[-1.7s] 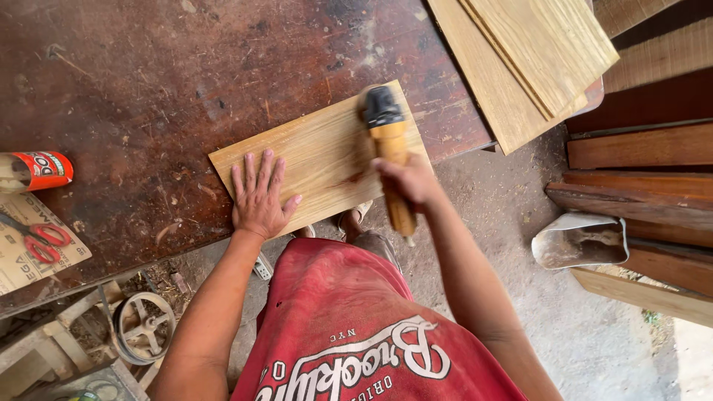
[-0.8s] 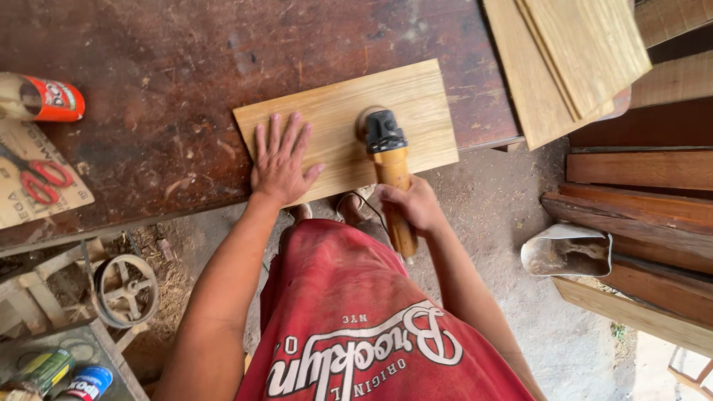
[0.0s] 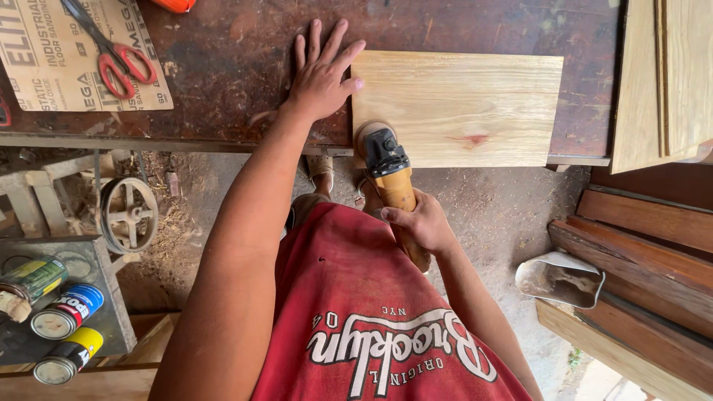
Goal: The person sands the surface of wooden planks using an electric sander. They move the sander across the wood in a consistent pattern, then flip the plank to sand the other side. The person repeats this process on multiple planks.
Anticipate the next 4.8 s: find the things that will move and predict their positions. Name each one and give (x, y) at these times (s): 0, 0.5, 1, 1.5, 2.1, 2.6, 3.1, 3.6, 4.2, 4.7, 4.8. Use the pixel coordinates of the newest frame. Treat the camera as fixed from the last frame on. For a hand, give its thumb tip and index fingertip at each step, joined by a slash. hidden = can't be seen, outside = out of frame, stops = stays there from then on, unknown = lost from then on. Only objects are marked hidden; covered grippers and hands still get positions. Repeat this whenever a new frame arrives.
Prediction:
yellow and black electric sander: (396, 189) (384, 178) (402, 195) (486, 189) (498, 192) (459, 172) (422, 152) (457, 127) (395, 119) (459, 129) (480, 125)
light wooden plank with a reddish knot: (453, 109) (453, 109) (453, 109) (453, 109) (433, 103) (457, 116) stops
left hand: (360, 85)/(360, 43) (360, 81)/(360, 41) (363, 79)/(364, 37) (366, 88)/(361, 36) (395, 177)/(398, 129) (375, 170)/(324, 115) (372, 173)/(325, 112) (372, 175)/(344, 114) (371, 173)/(356, 118) stops
right hand: (388, 214)/(393, 204) (375, 201)/(382, 196) (391, 215)/(396, 209) (468, 199)/(469, 201) (486, 205)/(483, 205) (451, 193)/(451, 193) (408, 171)/(413, 167) (441, 144)/(447, 141) (388, 142)/(396, 142) (445, 140)/(448, 141) (469, 135)/(468, 138)

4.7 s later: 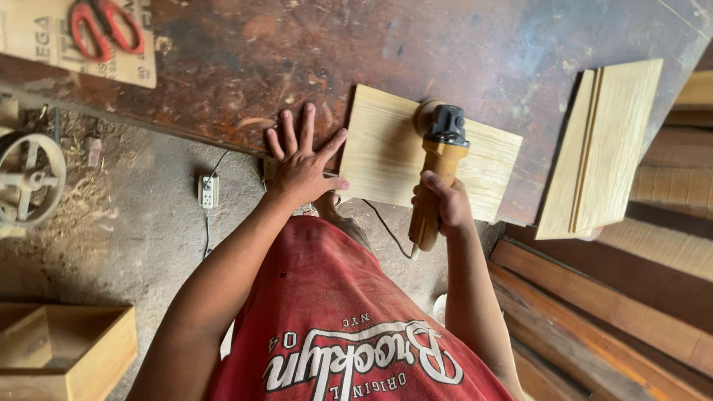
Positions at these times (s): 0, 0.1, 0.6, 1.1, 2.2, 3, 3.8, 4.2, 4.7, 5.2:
yellow and black electric sander: (440, 166) (458, 167) (493, 180) (399, 143) (393, 165) (400, 172) (415, 179) (428, 191) (384, 176) (440, 184)
left hand: (348, 189)/(345, 132) (349, 188)/(345, 131) (351, 188)/(345, 128) (347, 190)/(340, 123) (339, 181)/(327, 117) (339, 96)/(339, 95) (369, 82)/(367, 79) (369, 89)/(368, 79) (366, 82)/(366, 76) (366, 83)/(365, 78)
right hand: (427, 174)/(427, 175) (448, 174)/(444, 176) (481, 182)/(470, 184) (388, 158)/(391, 158) (383, 187)/(385, 182) (387, 189)/(389, 186) (399, 193)/(400, 191) (413, 200)/(413, 200) (368, 193)/(371, 188) (424, 190)/(421, 195)

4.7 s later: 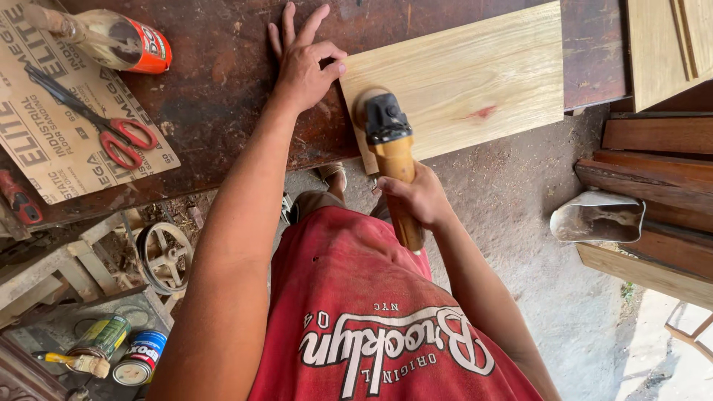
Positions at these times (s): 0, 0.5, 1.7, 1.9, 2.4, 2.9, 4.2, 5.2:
yellow and black electric sander: (394, 158) (460, 140) (400, 182) (416, 173) (547, 146) (528, 156) (579, 165) (533, 196)
light wooden plank with a reddish knot: (457, 87) (457, 87) (457, 87) (457, 87) (443, 91) (453, 92) (452, 98) (418, 66)
left hand: (344, 69)/(341, 63) (344, 70)/(341, 66) (347, 70)/(342, 62) (345, 70)/(340, 60) (415, 167)/(400, 102) (407, 166)/(404, 106) (380, 151)/(391, 122) (321, 71)/(308, 60)
right hand: (383, 183)/(388, 174) (444, 154)/(445, 159) (393, 204)/(398, 194) (407, 195)/(413, 184) (529, 154)/(525, 157) (516, 174)/(515, 169) (568, 187)/(556, 171) (514, 240)/(505, 194)

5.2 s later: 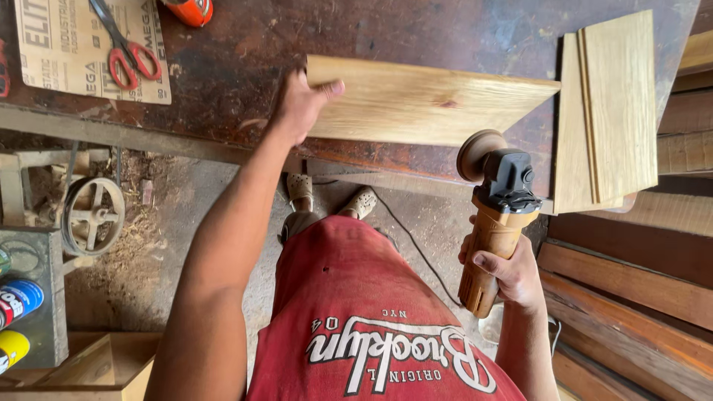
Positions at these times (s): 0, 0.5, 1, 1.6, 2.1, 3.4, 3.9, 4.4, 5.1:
yellow and black electric sander: (497, 226) (413, 201) (369, 186) (470, 189) (482, 188) (391, 189) (409, 190) (428, 180) (531, 186)
light wooden plank with a reddish knot: (423, 104) (410, 105) (444, 108) stops
left hand: (343, 82)/(334, 71) (344, 66)/(316, 43) (356, 101)/(362, 47) (367, 85)/(364, 45) (374, 80)/(370, 41) (369, 78)/(375, 44) (369, 79)/(380, 44) (375, 90)/(381, 45) (374, 102)/(373, 49)
right hand: (476, 259)/(474, 223) (401, 227)/(405, 218) (358, 205)/(367, 190) (451, 195)/(450, 199) (466, 194)/(465, 197) (379, 205)/(383, 198) (392, 196)/(393, 201) (412, 188)/(413, 191) (514, 190)/(508, 196)

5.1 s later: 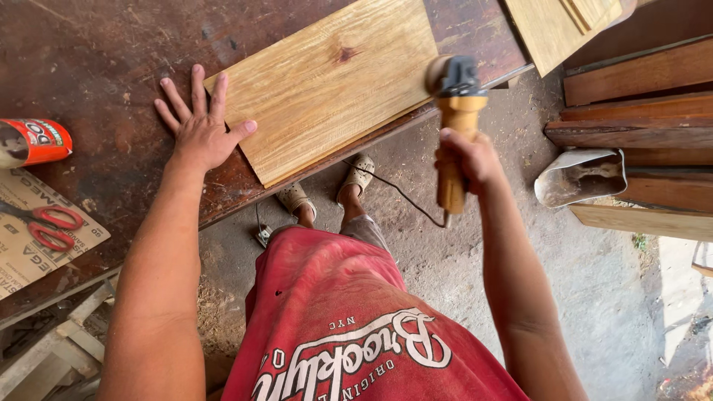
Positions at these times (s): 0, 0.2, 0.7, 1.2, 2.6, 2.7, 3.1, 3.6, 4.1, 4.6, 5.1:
yellow and black electric sander: (458, 120) (385, 144) (438, 111) (421, 133) (298, 188) (311, 173) (353, 151) (299, 158) (330, 141) (314, 163) (310, 158)
left hand: (255, 128)/(222, 76) (257, 127)/(223, 74) (257, 131)/(224, 77) (257, 129)/(224, 79) (243, 111)/(213, 61) (243, 111)/(209, 61) (234, 107)/(206, 62) (232, 106)/(209, 62) (226, 103)/(206, 63) (229, 115)/(200, 64) (224, 109)/(205, 63)
right hand: (440, 137)/(443, 141) (378, 165)/(383, 158) (425, 120)/(429, 126) (410, 145)/(415, 145) (293, 209)/(306, 196) (303, 195)/(314, 187) (341, 163)/(347, 166) (286, 180)/(301, 175) (323, 156)/(329, 157) (304, 181)/(314, 179) (303, 181)/(309, 176)

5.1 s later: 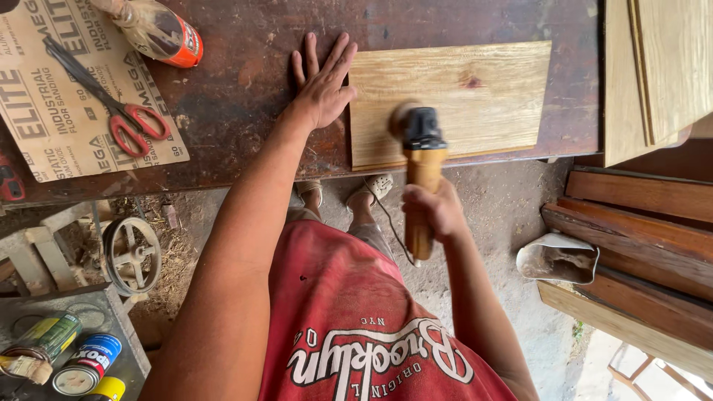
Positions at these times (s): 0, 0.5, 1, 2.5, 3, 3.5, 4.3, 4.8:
yellow and black electric sander: (423, 169) (424, 157) (479, 160) (445, 184) (453, 176) (405, 204) (521, 175) (554, 148)
left hand: (350, 93)/(351, 45) (355, 102)/(352, 42) (358, 99)/(353, 41) (363, 108)/(357, 42) (365, 105)/(361, 41) (363, 105)/(359, 41) (411, 150)/(413, 101) (415, 146)/(409, 98)
right hand: (411, 188)/(412, 184) (410, 167)/(415, 169) (468, 166)/(462, 169) (431, 197)/(431, 198) (439, 183)/(440, 184) (394, 221)/(396, 210) (506, 186)/(503, 184) (535, 164)/(531, 161)

